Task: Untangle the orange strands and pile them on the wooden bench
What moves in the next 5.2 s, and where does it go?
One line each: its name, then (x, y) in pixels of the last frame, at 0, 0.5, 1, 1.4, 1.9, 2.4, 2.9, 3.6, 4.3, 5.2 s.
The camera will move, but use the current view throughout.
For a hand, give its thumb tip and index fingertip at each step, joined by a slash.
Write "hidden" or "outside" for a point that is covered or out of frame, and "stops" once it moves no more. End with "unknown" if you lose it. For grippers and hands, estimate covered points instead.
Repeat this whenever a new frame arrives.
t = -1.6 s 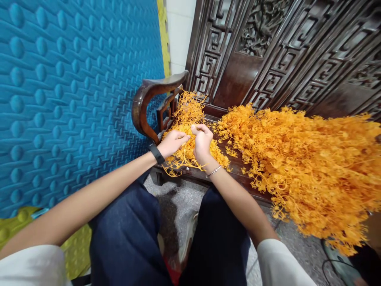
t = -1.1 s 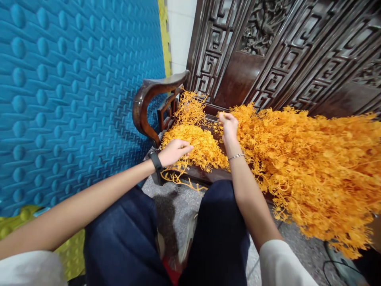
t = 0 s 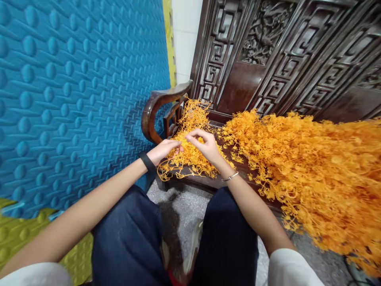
orange branching plastic stem: (171, 167) (171, 163) (171, 165) (174, 161) (172, 160) (167, 163) (166, 161) (165, 164) (170, 161) (176, 168)
left hand: (184, 143)/(183, 152) (183, 132)/(185, 145) (187, 140)/(188, 146) (190, 153)/(184, 149) (191, 143)/(186, 143) (182, 151)/(179, 146) (181, 150)/(177, 146) (182, 148)/(178, 145) (187, 142)/(185, 139) (189, 147)/(182, 146)
right hand: (188, 137)/(186, 142) (176, 152)/(177, 149) (177, 150)/(179, 143) (181, 144)/(184, 143) (186, 135)/(188, 135) (218, 127)/(220, 127) (206, 133)/(209, 134) (215, 141)/(214, 141) (186, 154)/(187, 146) (200, 136)/(204, 136)

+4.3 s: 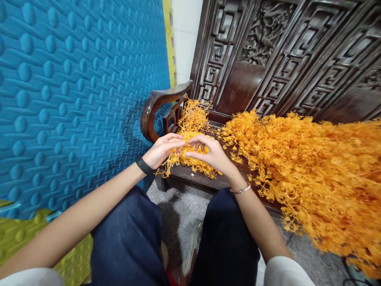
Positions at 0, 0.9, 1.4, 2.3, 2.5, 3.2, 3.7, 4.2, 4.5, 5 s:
orange branching plastic stem: (169, 161) (175, 169) (175, 169) (173, 181) (173, 181) (183, 158) (180, 156) (175, 144) (174, 146) (177, 140)
left hand: (186, 142)/(184, 139) (188, 147)/(181, 146) (195, 150)/(190, 143) (193, 149)/(187, 155) (191, 150)/(186, 154) (190, 143)/(184, 143) (190, 144)/(185, 141) (185, 135)/(185, 128) (179, 131)/(181, 127) (162, 118)/(163, 119)
right hand: (185, 154)/(186, 146) (199, 136)/(203, 136) (192, 141)/(195, 141) (216, 123)/(216, 124) (223, 128)/(224, 128) (213, 137)/(212, 134) (218, 124)/(214, 127) (205, 142)/(202, 136) (187, 149)/(177, 147) (220, 128)/(220, 112)

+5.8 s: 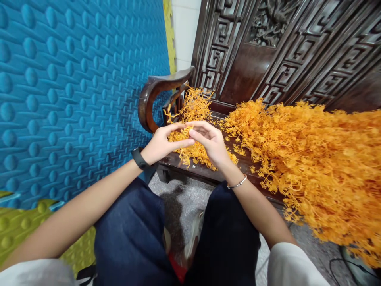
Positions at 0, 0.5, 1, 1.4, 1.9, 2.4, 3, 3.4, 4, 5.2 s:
orange branching plastic stem: (180, 141) (176, 142) (175, 140) (171, 143) (174, 156) (180, 150) (178, 152) (180, 154) (172, 142) (169, 138)
left hand: (194, 143)/(190, 134) (190, 138)/(180, 139) (191, 137)/(184, 136) (188, 134)/(185, 135) (189, 145)/(190, 144) (191, 136)/(185, 140) (191, 138)/(188, 140) (188, 139)/(188, 143) (181, 136)/(178, 137) (179, 130)/(177, 131)
right hand: (189, 132)/(186, 126) (189, 135)/(191, 126) (185, 138)/(186, 130) (191, 140)/(193, 134) (214, 117)/(215, 119) (212, 127)/(213, 125) (189, 138)/(193, 135) (189, 130)/(195, 130) (224, 122)/(228, 122) (185, 137)/(184, 133)

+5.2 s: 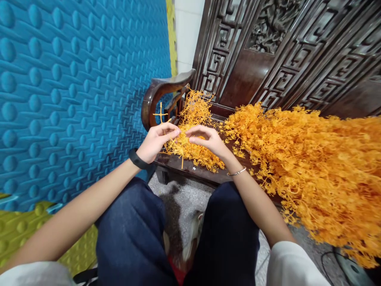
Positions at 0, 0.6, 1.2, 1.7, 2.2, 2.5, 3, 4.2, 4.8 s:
orange branching plastic stem: (173, 141) (180, 151) (178, 154) (178, 150) (174, 154) (174, 159) (175, 160) (170, 150) (176, 149)
left hand: (183, 133)/(181, 134) (193, 149)/(188, 145) (188, 143)/(182, 149) (187, 137)/(182, 143) (184, 141)/(180, 145) (186, 149)/(181, 153) (187, 152)/(181, 154) (185, 152)/(185, 136) (187, 146)/(184, 141)
right hand: (188, 140)/(186, 135) (187, 139)/(188, 138) (187, 139)/(187, 136) (186, 125)/(187, 127) (225, 120)/(225, 118) (219, 130)/(222, 126) (222, 147)/(225, 144) (183, 146)/(186, 144) (185, 140)/(190, 141)

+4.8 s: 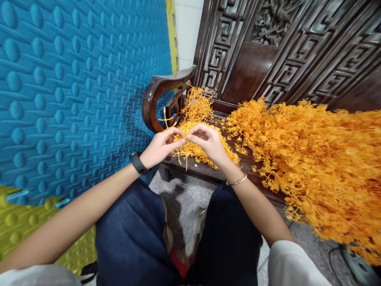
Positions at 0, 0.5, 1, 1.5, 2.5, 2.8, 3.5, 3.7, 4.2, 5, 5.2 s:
orange branching plastic stem: (177, 145) (179, 150) (183, 158) (184, 154) (178, 151) (181, 147) (190, 159) (189, 160) (189, 159) (187, 156) (184, 166)
left hand: (187, 142)/(185, 137) (187, 140)/(185, 146) (187, 141)/(181, 150) (189, 140)/(183, 147) (191, 135)/(184, 144) (188, 133)/(183, 137) (193, 153)/(189, 151) (192, 151)/(187, 154) (191, 151)/(186, 151) (190, 143)/(188, 151) (189, 149)/(187, 158)
right hand: (186, 136)/(190, 137) (185, 134)/(189, 135) (236, 109)/(232, 112) (227, 133)/(229, 132) (219, 119)/(216, 121) (189, 153)/(188, 144) (191, 150)/(193, 141) (192, 152)/(190, 139) (188, 149)/(193, 144) (189, 132)/(198, 134) (226, 115)/(230, 116)

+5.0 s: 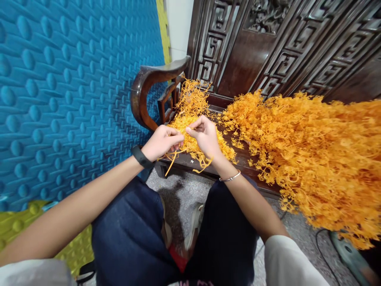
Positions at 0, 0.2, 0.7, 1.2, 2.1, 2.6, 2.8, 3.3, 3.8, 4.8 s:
orange branching plastic stem: (181, 153) (178, 163) (174, 154) (174, 153) (169, 141) (174, 136) (178, 134) (202, 119) (202, 115) (200, 72)
left hand: (184, 139)/(182, 147) (183, 146)/(181, 154) (178, 141)/(178, 148) (178, 141)/(178, 146) (181, 142)/(176, 139) (187, 145)/(187, 127) (184, 131)/(188, 122) (183, 138)/(187, 128) (181, 139)/(184, 118) (204, 180)/(204, 175)
right hand: (183, 127)/(192, 129) (221, 108)/(225, 110) (221, 130)/(224, 128) (212, 123)/(213, 123) (217, 128)/(221, 129) (198, 130)/(194, 128) (193, 133)/(194, 141) (208, 115)/(208, 125) (211, 114)/(206, 122) (203, 74)/(203, 76)

